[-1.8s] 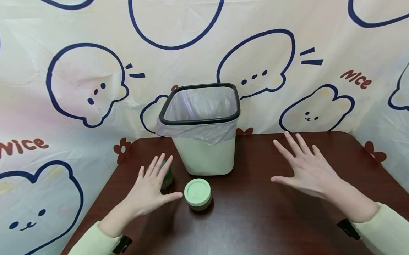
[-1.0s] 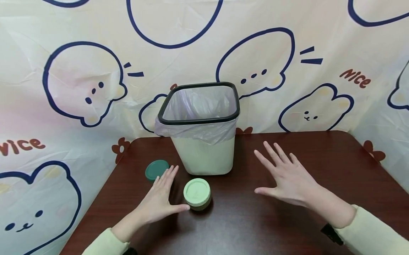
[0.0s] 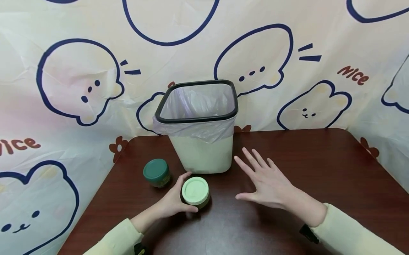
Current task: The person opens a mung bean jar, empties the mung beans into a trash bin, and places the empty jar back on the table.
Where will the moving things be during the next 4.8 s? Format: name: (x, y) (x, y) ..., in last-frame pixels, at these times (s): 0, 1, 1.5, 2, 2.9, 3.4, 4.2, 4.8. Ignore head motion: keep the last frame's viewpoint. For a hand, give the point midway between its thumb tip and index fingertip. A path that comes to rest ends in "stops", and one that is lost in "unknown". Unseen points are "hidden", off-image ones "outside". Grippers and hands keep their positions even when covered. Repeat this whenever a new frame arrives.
clear jar of mung beans: (196, 198) (201, 199) (206, 190) (213, 180) (226, 169) (229, 171) (234, 180) (232, 176)
light green jar lid: (195, 190) (201, 192) (208, 181) (221, 174) (236, 162) (238, 164) (243, 170) (240, 169)
left hand: (190, 189) (199, 196) (206, 185) (216, 178) (230, 169) (234, 173) (237, 181) (234, 176)
right hand: (231, 176) (221, 171) (224, 161) (226, 155) (225, 159) (227, 163) (231, 171) (231, 166)

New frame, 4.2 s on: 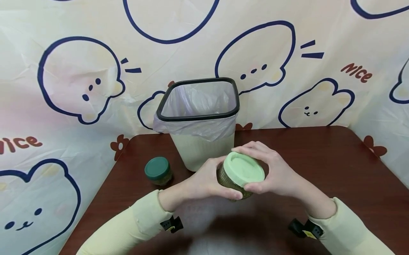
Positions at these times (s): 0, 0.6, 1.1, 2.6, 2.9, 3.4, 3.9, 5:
clear jar of mung beans: (235, 178) (233, 175) (234, 170) stops
light green jar lid: (244, 169) (242, 168) (242, 163) stops
left hand: (238, 180) (236, 174) (236, 170) stops
right hand: (232, 169) (232, 164) (233, 162) (231, 160) (235, 161) (236, 161) (230, 159) (233, 158)

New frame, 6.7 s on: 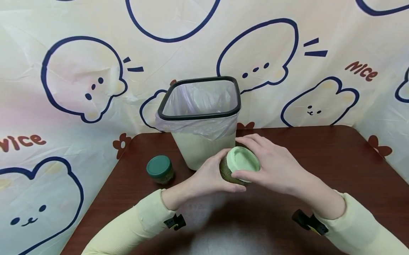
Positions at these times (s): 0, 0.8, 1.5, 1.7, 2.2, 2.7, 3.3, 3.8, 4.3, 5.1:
right hand: (229, 157) (231, 165) (227, 155) (226, 160) (230, 163) (227, 159) (227, 163) (228, 164) (227, 155) (228, 163)

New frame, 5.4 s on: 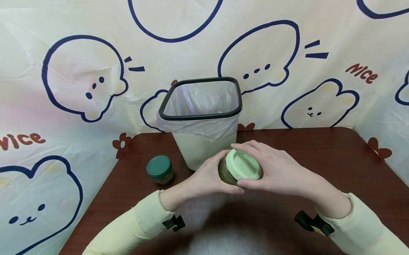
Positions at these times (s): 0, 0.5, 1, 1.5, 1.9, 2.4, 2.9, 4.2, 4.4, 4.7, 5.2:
light green jar lid: (243, 165) (243, 163) (243, 164) (243, 166) (243, 165) (243, 165) (242, 166) (243, 164) (243, 165) (244, 166) (253, 155)
right hand: (230, 165) (227, 158) (229, 163) (229, 167) (227, 160) (227, 163) (229, 166) (230, 165) (231, 167) (233, 167) (243, 155)

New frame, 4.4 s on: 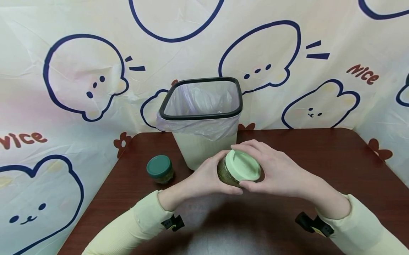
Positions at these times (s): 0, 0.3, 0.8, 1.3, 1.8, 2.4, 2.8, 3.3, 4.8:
clear jar of mung beans: (233, 171) (232, 171) (234, 170) (234, 171) (232, 168) (231, 167) (229, 167) (229, 167) (215, 162)
light green jar lid: (243, 165) (244, 166) (253, 155) (279, 143) (291, 159) (297, 178) (299, 183) stops
left hand: (235, 172) (235, 173) (234, 171) (232, 171) (230, 169) (229, 169) (228, 168) (228, 167) (213, 162)
right hand: (231, 167) (233, 168) (243, 155) (267, 141) (281, 157) (287, 178) (288, 184) (287, 183) (253, 109)

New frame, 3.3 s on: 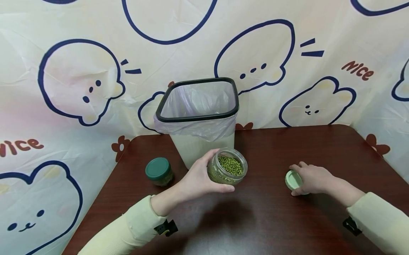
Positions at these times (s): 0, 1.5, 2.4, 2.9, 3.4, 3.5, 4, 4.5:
clear jar of mung beans: (227, 167) (213, 163) (196, 157) (187, 155) (184, 154) (183, 154) (175, 150) (164, 140)
left hand: (225, 168) (211, 163) (196, 159) (188, 156) (184, 156) (183, 155) (175, 151) (164, 141)
right hand: (286, 181) (249, 109) (224, 105) (216, 110) (208, 106) stops

